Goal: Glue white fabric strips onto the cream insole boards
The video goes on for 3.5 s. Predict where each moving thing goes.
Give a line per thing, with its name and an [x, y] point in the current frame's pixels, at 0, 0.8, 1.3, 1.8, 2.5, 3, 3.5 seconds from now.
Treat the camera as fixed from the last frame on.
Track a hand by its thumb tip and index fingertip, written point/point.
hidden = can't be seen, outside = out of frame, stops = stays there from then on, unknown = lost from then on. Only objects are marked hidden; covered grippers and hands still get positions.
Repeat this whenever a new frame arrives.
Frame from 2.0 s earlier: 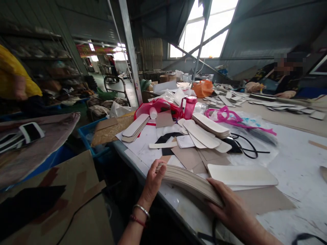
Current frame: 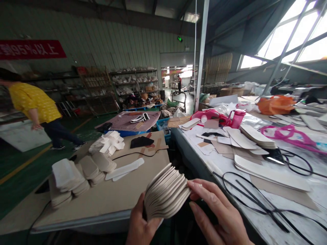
thick stack of cream insole boards: [167, 193] [163, 197] [175, 197] [178, 192] [179, 192] stops
left hand: [161, 208]/[154, 196] [153, 212]/[151, 199] [159, 202]/[159, 185] [164, 192]/[162, 180] [164, 194]/[162, 180] stops
right hand: [199, 207]/[190, 186] [189, 201]/[183, 183] [197, 200]/[197, 191] [200, 198]/[201, 190] [201, 199]/[203, 190] [197, 192]/[195, 181] [201, 202]/[194, 174]

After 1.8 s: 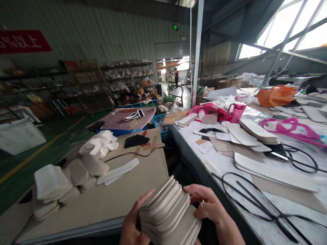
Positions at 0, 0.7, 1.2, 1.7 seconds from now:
left hand: [151, 214]/[152, 192] [151, 218]/[151, 194] [151, 222]/[152, 195] [151, 219]/[153, 196]
right hand: [195, 227]/[197, 220] [197, 232]/[199, 221] [192, 220]/[189, 205] [197, 234]/[187, 196]

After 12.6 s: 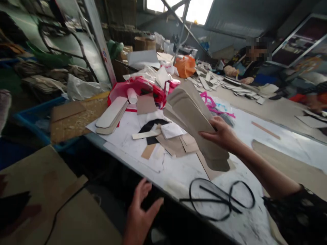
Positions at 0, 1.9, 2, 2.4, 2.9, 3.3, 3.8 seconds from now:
stack of cream insole boards: [197, 122] outside outside hidden hidden hidden hidden
left hand: [157, 194]/[145, 176] outside outside outside unknown

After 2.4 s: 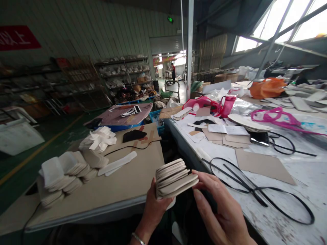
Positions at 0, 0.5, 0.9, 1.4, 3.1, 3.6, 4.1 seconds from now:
stack of cream insole boards: [175, 180] [169, 190] [167, 195] [167, 189] [164, 185] [171, 179] [174, 185]
left hand: [174, 193]/[169, 180] [166, 192]/[162, 186] [159, 192]/[156, 183] [158, 186]/[157, 178] unknown
right hand: [198, 196]/[194, 175] [187, 219]/[186, 194] [191, 198]/[185, 181] [188, 191]/[180, 173] [183, 186]/[177, 178] [185, 185]/[179, 172] [183, 199]/[177, 178]

